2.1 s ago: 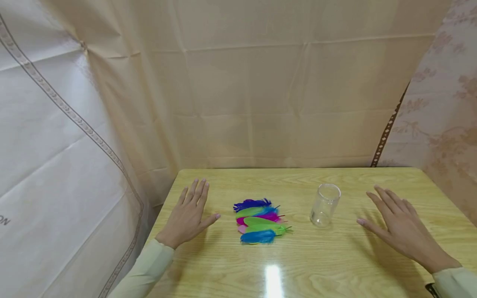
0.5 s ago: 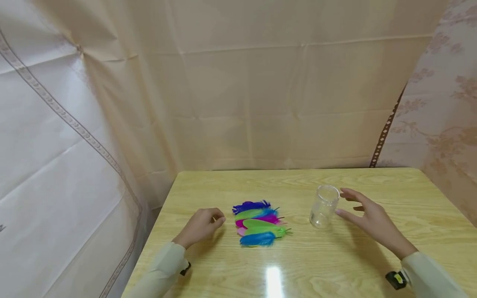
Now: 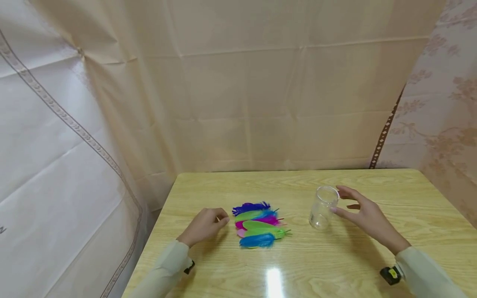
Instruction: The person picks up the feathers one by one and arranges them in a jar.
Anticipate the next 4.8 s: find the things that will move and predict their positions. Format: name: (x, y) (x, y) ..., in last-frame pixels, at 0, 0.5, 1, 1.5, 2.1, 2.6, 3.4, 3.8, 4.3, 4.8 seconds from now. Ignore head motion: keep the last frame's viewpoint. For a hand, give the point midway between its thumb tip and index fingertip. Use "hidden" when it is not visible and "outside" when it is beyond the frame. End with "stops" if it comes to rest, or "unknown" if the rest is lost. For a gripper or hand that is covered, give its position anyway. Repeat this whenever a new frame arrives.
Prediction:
turquoise blue feather: (257, 241) (257, 241) (257, 241) (257, 240) (259, 241) (259, 236) (254, 228) (253, 237) stops
left hand: (230, 221) (241, 230) (244, 242) (241, 235) (244, 242) (246, 230) (241, 220) (243, 228) (248, 228) (248, 227)

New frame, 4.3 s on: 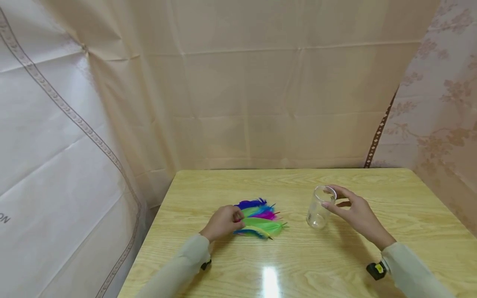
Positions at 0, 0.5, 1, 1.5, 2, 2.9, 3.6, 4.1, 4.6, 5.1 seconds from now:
bright green feather: (260, 223) (261, 223) (260, 221) (260, 221) (257, 214) (256, 205) (260, 192) (260, 188) (267, 183) (273, 179)
turquoise blue feather: (251, 233) (251, 235) (246, 246) stops
yellow feather: (257, 230) (258, 233) (257, 242) stops
left hand: (245, 223) (246, 223) (247, 215) (246, 218) (245, 209) (244, 193) (248, 180) (249, 175) (255, 169) (260, 164)

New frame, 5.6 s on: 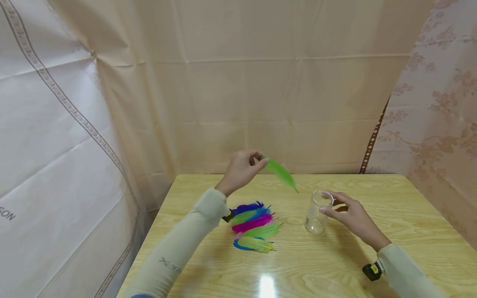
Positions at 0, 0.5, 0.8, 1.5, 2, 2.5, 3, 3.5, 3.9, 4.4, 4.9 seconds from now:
bright green feather: (282, 173) (293, 171) (303, 174) (318, 183) (324, 188) (327, 195) (325, 202) (323, 205) (318, 210) stops
left hand: (269, 161) (280, 158) (290, 161) (307, 170) (316, 175) (324, 182) (328, 191) (329, 193) (328, 193) (313, 185) (283, 191)

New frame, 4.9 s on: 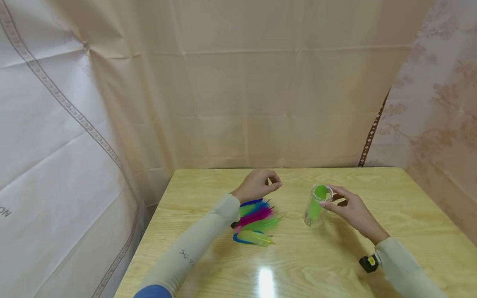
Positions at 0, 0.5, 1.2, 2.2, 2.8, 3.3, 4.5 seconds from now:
left hand: (282, 185) (262, 200) (246, 217) (247, 230) (245, 227) (244, 221) (242, 214)

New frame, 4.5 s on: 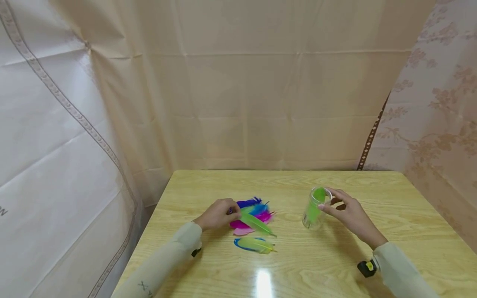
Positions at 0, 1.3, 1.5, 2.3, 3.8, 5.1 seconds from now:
light green feather: (256, 223) (257, 208) (257, 204) (259, 196) (267, 178) (290, 177)
left hand: (242, 216) (243, 203) (243, 200) (244, 191) (249, 174) (271, 171)

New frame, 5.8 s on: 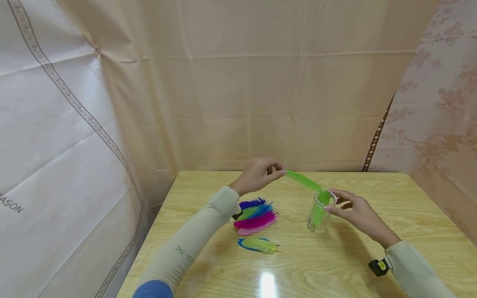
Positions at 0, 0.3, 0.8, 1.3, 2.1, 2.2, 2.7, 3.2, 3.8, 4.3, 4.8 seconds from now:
light green feather: (305, 180) (311, 184) (318, 188) (325, 190) (321, 185) (322, 185) (320, 187) (323, 197) (325, 204) stops
left hand: (285, 174) (291, 175) (300, 177) (308, 178) (305, 170) (304, 169) (305, 172) (316, 184) (327, 192) (324, 192) (307, 190)

